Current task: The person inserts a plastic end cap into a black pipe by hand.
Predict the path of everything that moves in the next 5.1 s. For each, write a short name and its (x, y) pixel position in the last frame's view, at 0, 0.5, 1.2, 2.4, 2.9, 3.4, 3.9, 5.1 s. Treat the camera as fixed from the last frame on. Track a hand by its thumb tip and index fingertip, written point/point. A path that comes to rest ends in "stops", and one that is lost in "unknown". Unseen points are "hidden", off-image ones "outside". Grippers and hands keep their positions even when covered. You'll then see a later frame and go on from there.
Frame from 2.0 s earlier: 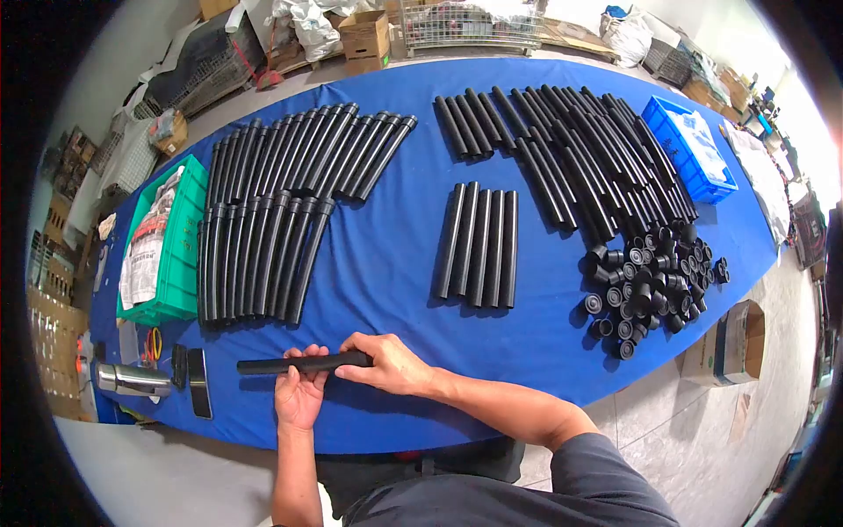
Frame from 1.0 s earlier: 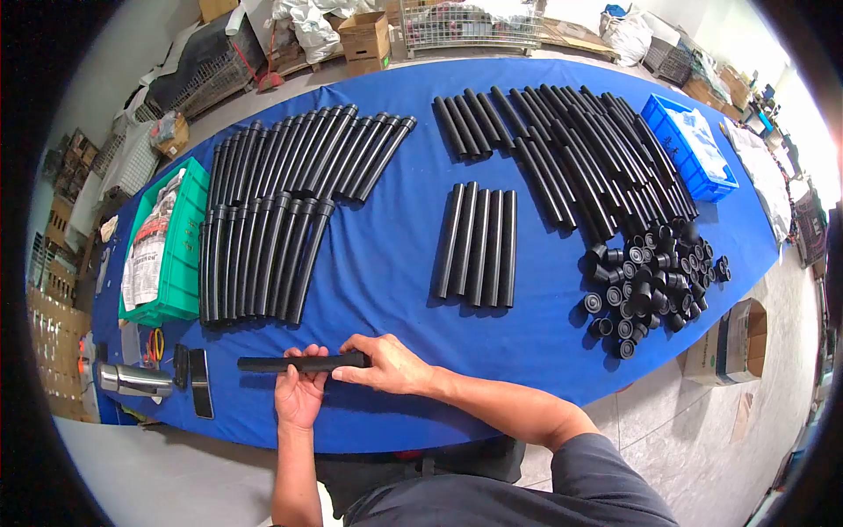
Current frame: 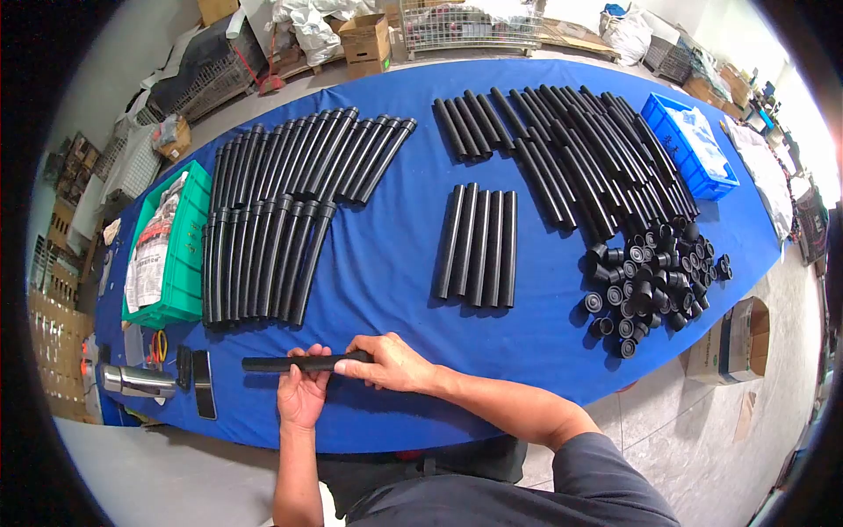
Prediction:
black pipe with end cap: (307, 364) (307, 360) (333, 371) (328, 251) (326, 248) (324, 260) stops
black plastic pipe: (449, 241) (449, 241) (449, 241) (449, 241) (449, 241) (442, 238) (384, 282) (347, 344)
left hand: (293, 367)/(299, 350) (295, 365)/(299, 350) (290, 403)/(305, 378) (338, 273)/(328, 248) (350, 260)/(336, 232) (443, 268)/(432, 247) (381, 308)/(379, 274) (602, 342)/(602, 315)
right hand: (346, 374)/(354, 365) (345, 365)/(347, 344) (357, 336)/(359, 309) (356, 333)/(351, 316) (357, 353)/(357, 347) (361, 368)/(362, 360) (363, 353)/(371, 355) (365, 344)/(354, 320)

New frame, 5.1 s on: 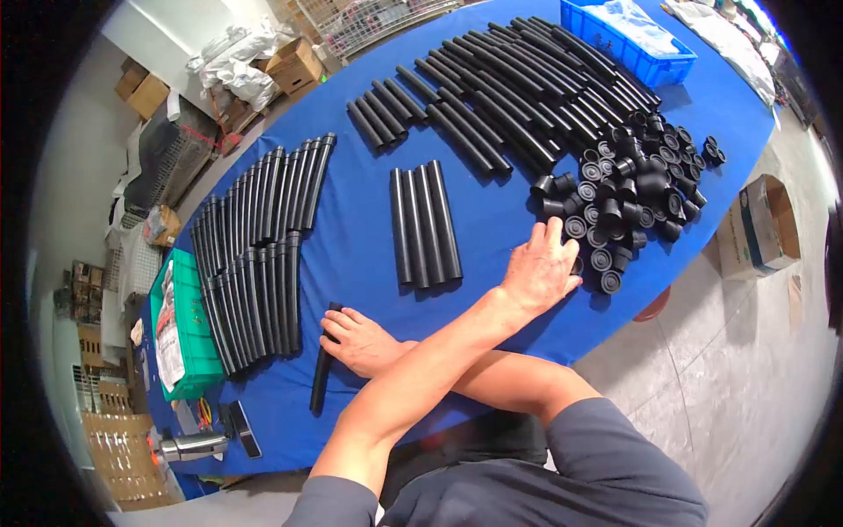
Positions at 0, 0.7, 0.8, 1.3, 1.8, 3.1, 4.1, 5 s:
black plastic pipe: (324, 358) (324, 352) (324, 351) (324, 346) (319, 349) (323, 397) (328, 399) (332, 409)
black plastic end cap: hidden hidden hidden (298, 313) hidden (343, 315) stops
black plastic end cap: hidden (363, 269) (376, 268) stops
left hand: (576, 284)/(564, 255) (377, 281)/(356, 266) (389, 279)/(367, 262) (299, 320)/(286, 301) (317, 347)/(307, 338) (328, 416)/(315, 405) (333, 412)/(311, 398) (331, 424)/(325, 411)
right hand: (339, 354)/(324, 336) (341, 353)/(323, 339) (342, 354)/(325, 341) (340, 353)/(320, 331) (329, 347)/(316, 325) (331, 404)/(312, 382) (340, 404)/(314, 393) (346, 413)/(320, 407)

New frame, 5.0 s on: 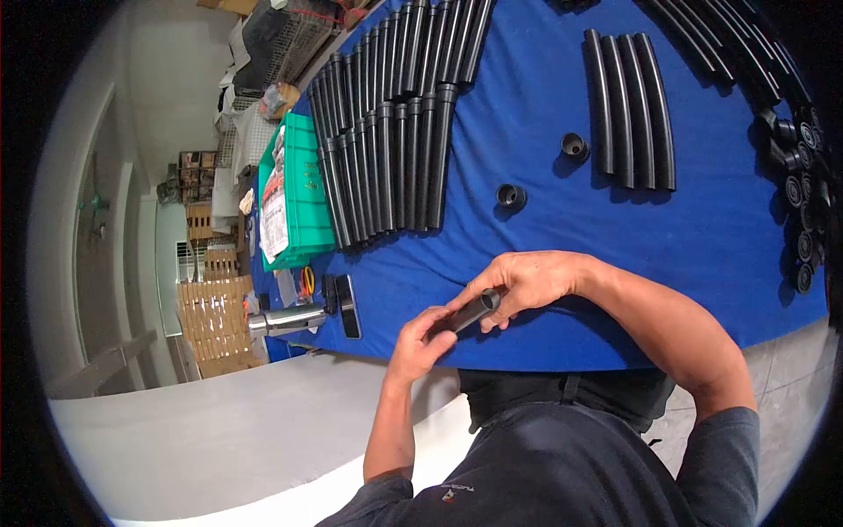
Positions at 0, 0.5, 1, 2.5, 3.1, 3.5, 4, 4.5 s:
black plastic pipe: (465, 316) (434, 295) (462, 293) (437, 298) (417, 282) (405, 281) stops
black plastic end cap: (510, 196) (510, 196) (510, 196) (510, 196) (482, 216) (487, 248) (477, 253) (471, 256)
left hand: (457, 333)/(453, 312) (419, 301)/(438, 289) (459, 308)/(435, 288) (429, 294)/(441, 272) (428, 283)/(425, 257) (429, 277)/(422, 257) (434, 272)/(425, 258) (436, 270)/(428, 257)
right hand: (486, 330)/(452, 314) (470, 306)/(449, 282) (479, 310)/(452, 290) (472, 310)/(464, 256) (500, 229)/(474, 191) (499, 258)/(467, 225) (478, 269)/(464, 244) (476, 270)/(459, 247)

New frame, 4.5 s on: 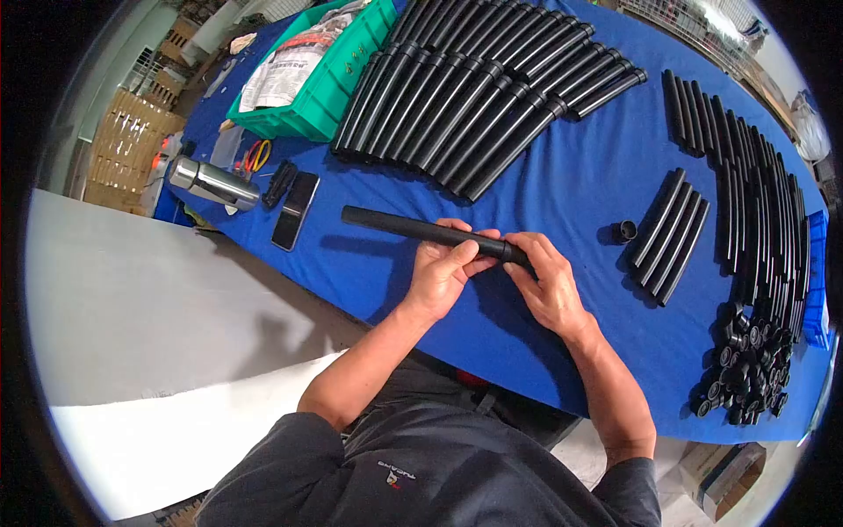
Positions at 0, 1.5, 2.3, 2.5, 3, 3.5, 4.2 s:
black plastic pipe: (427, 232) (444, 239) (447, 239) (447, 240) (445, 236) (449, 242) (456, 239)
black plastic end cap: (518, 254) (527, 261) (526, 261) (522, 273) (504, 265) (509, 269) hidden
left hand: (472, 244)/(467, 226) (437, 240)/(441, 224) (441, 239)/(446, 223) (435, 241)/(442, 224) (443, 240)/(450, 221) (439, 246)/(442, 225) (436, 237)/(446, 220)
right hand: (510, 268)/(510, 239) (508, 274)/(513, 253) (510, 275)/(516, 250) (504, 282)/(512, 253) (498, 282)/(506, 253) (502, 281)/(508, 257) (497, 287)/(512, 267)

